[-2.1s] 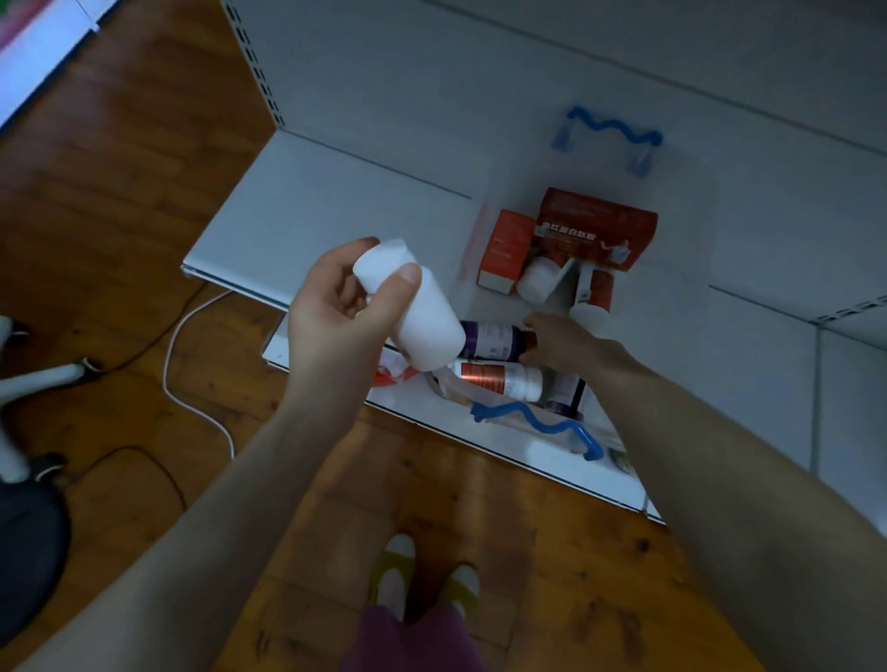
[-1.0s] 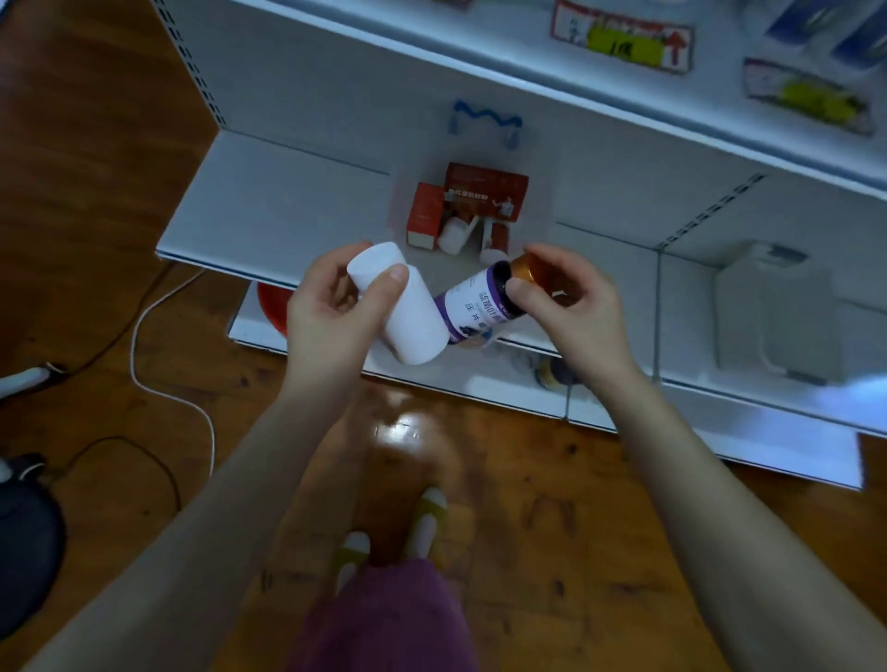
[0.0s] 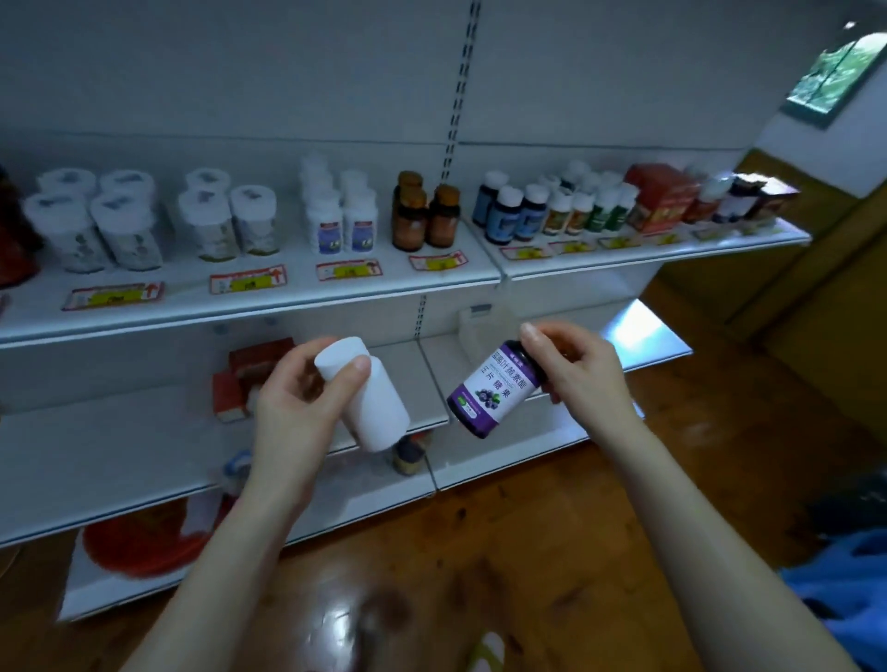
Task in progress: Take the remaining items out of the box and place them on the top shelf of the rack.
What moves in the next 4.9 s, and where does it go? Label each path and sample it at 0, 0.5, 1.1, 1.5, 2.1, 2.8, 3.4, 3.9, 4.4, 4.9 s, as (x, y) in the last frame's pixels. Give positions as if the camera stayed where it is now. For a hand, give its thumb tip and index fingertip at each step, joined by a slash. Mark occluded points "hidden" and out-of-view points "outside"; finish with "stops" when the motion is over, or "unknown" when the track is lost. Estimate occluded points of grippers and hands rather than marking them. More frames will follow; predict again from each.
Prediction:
white bottle with blue label: (364, 396) (679, 295) (757, 191) (755, 156) (769, 157) (777, 153) (764, 138) (759, 152) (674, 198) (520, 242)
purple bottle with orange cap: (499, 385) (870, 248) (874, 159) (853, 113) (808, 137) (816, 140) (816, 140) (816, 140) hidden hidden
left hand: (359, 361)/(345, 339) (685, 266)/(683, 249) (762, 172)/(765, 159) (754, 138)/(755, 127) (776, 140)/(760, 134) (789, 136)/(764, 132) (757, 146)/(773, 133) (758, 162)/(758, 150) (681, 262)/(652, 265) (530, 373)/(505, 360)
right hand: (521, 328)/(517, 339) (833, 239)/(830, 237) (860, 168)/(866, 164) (814, 126)/(817, 121) (724, 162)/(710, 155) (727, 151)/(714, 144) (771, 143)/(771, 135) (768, 120)/(759, 125) (678, 177)/(659, 168) (515, 213)/(495, 204)

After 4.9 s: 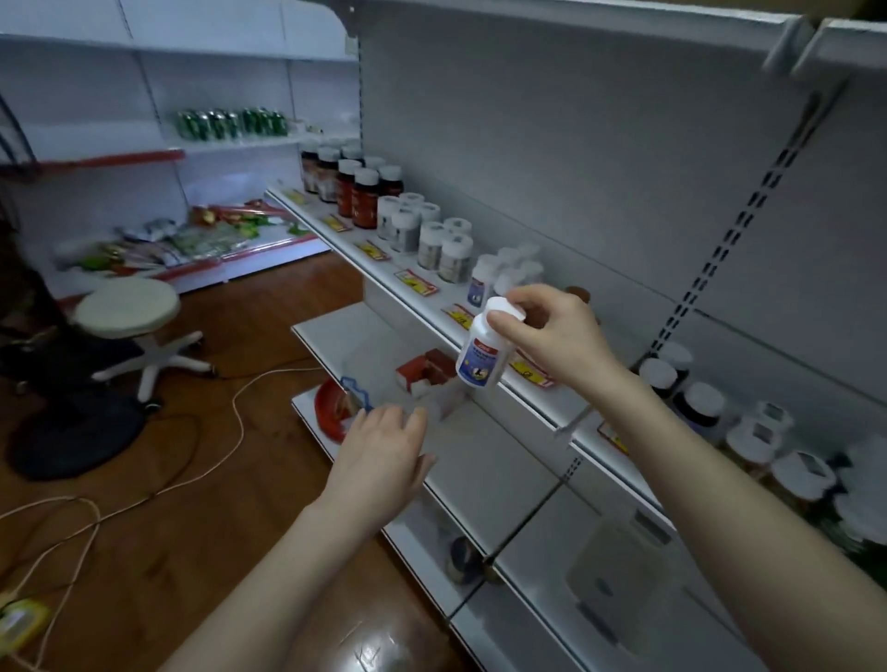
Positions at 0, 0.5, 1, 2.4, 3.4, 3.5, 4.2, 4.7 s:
white bottle with blue label: (488, 345) (468, 238) (543, 218) (544, 262) (477, 238) hidden hidden hidden
left hand: (421, 476)/(411, 435) (418, 359)/(421, 326) (433, 324)/(441, 309) (427, 327)/(441, 305) (311, 354)/(323, 348) (322, 351)/(336, 343) (344, 367)/(348, 367) (343, 368)/(348, 365)
right hand: (491, 311)/(498, 300) (471, 211)/(483, 203) (550, 192)/(577, 185) (553, 242)/(564, 244) (363, 325)/(375, 328) (369, 344)/(383, 347) (374, 415)/(393, 406) (372, 401)/(386, 395)

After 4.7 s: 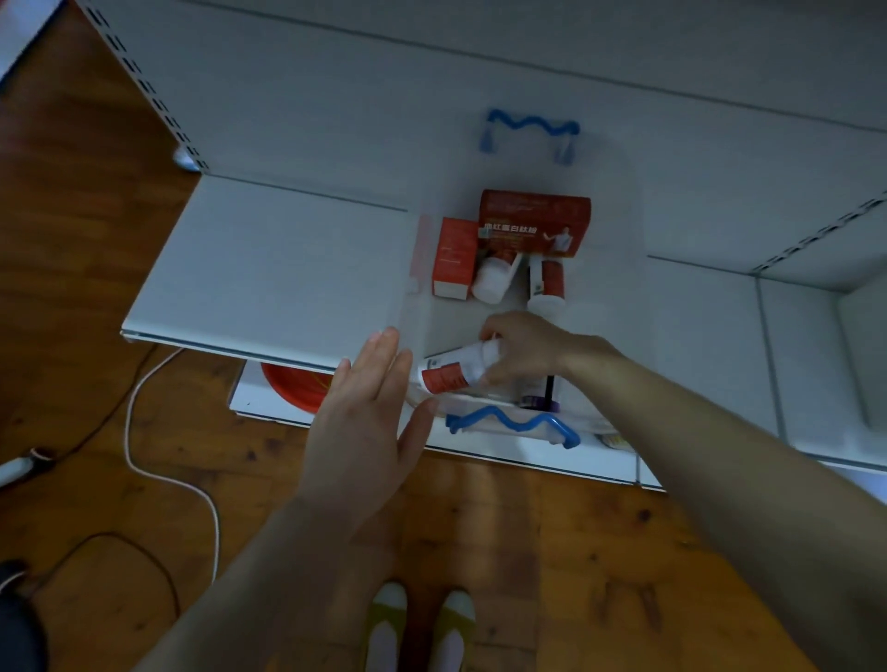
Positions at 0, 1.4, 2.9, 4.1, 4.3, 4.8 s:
white bottle with red label: (459, 369) (750, 358) outside hidden hidden hidden
purple bottle with orange cap: (541, 392) (541, 382) (826, 604) hidden hidden hidden
left hand: (432, 397)/(403, 367) (566, 383)/(538, 352) outside/(824, 322) unknown
right hand: (477, 381)/(476, 345) (740, 358)/(792, 313) outside unknown

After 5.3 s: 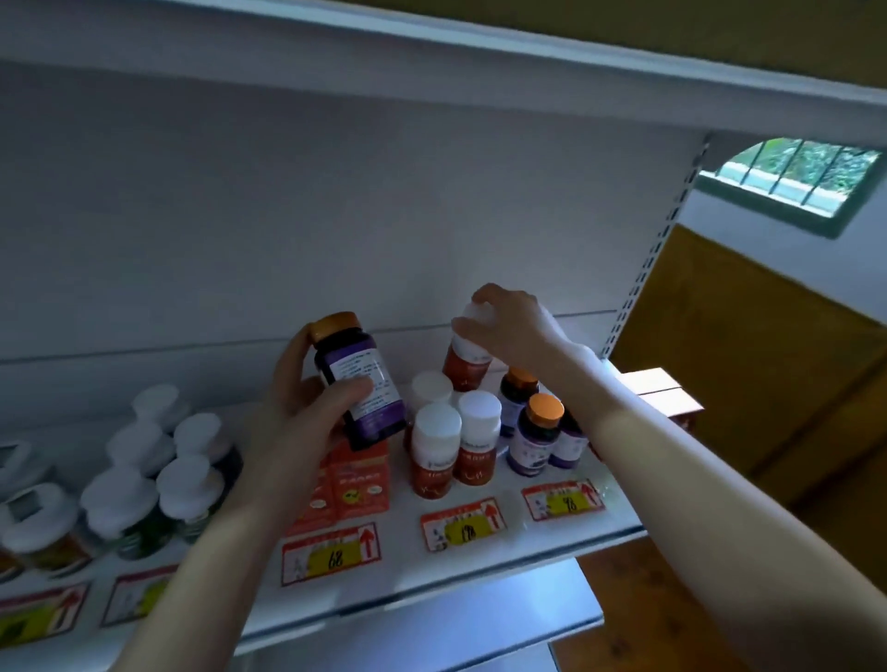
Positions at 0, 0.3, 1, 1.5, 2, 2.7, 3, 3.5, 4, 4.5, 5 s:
white bottle with red label: (470, 352) (469, 378) (468, 378) (468, 378) (468, 378) (468, 378) (468, 378) (468, 378) (468, 378) (468, 378) hidden
purple bottle with orange cap: (359, 382) (365, 391) (381, 380) (484, 386) (608, 368) (607, 350) (583, 374) (559, 380) (575, 386) (575, 386) hidden
left hand: (369, 385)/(329, 321) (369, 392)/(329, 328) (386, 384)/(362, 335) (476, 384)/(470, 358) (579, 385)/(572, 358) (568, 519)/(518, 489) (567, 530)/(520, 505) (563, 533)/(520, 510) (579, 535)/(536, 502) outside/(393, 625) unknown
right hand: (455, 318)/(471, 294) (450, 356)/(461, 338) (465, 316)/(460, 312) (475, 303)/(473, 319) (586, 299)/(559, 309) (582, 317)/(578, 302) (562, 362)/(577, 365) (542, 377)/(540, 353) (549, 345)/(538, 329) (317, 430)/(309, 420) outside

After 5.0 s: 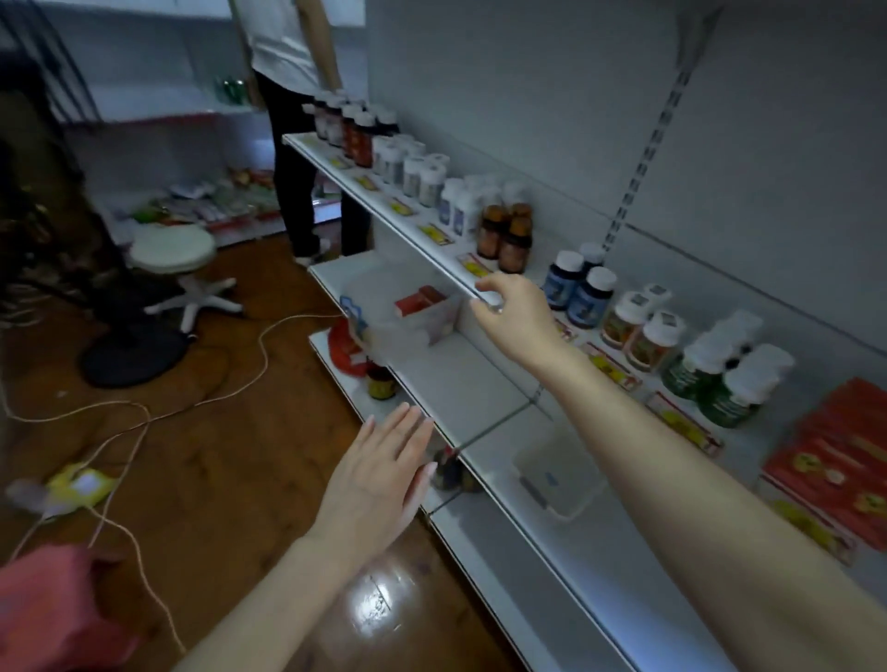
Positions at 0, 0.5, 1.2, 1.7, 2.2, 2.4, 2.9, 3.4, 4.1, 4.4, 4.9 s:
wide dark red carton: (431, 295) (431, 295) (431, 295) (431, 295) (424, 296) (426, 301) (408, 280) (426, 297) (428, 301) (427, 299) (421, 302)
left hand: (435, 453)/(425, 432) (301, 326)/(300, 339) (297, 255)/(300, 261) (335, 267)/(338, 270) (369, 281)/(372, 278) (370, 282)/(372, 277) (370, 282)/(372, 278) (403, 307)/(412, 299) (427, 334)/(429, 323) (424, 335)/(428, 328) (412, 313)/(402, 316)
right hand: (475, 295)/(477, 281) (336, 265)/(343, 258) (352, 255)/(362, 257) (378, 282)/(386, 286) (416, 297)/(434, 295) (423, 305)/(439, 302) (403, 277)/(418, 279) (421, 294)/(435, 295) (422, 298)/(437, 303) (421, 296)/(437, 301) (416, 299)/(429, 303)

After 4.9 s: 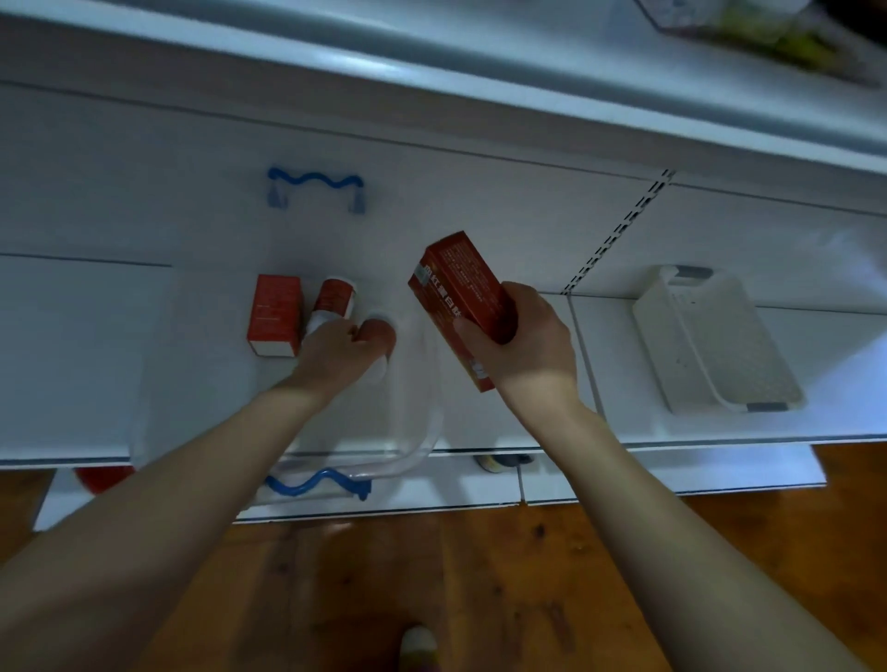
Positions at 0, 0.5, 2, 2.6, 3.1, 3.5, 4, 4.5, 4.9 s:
wide dark red carton: (463, 308) (495, 384) hidden outside outside outside outside outside outside
white bottle with red label: (374, 341) (364, 416) hidden hidden outside outside outside outside outside
left hand: (378, 334)/(371, 358) (364, 420)/(349, 398) unknown
right hand: (456, 312)/(479, 293) (489, 386)/(531, 344) unknown

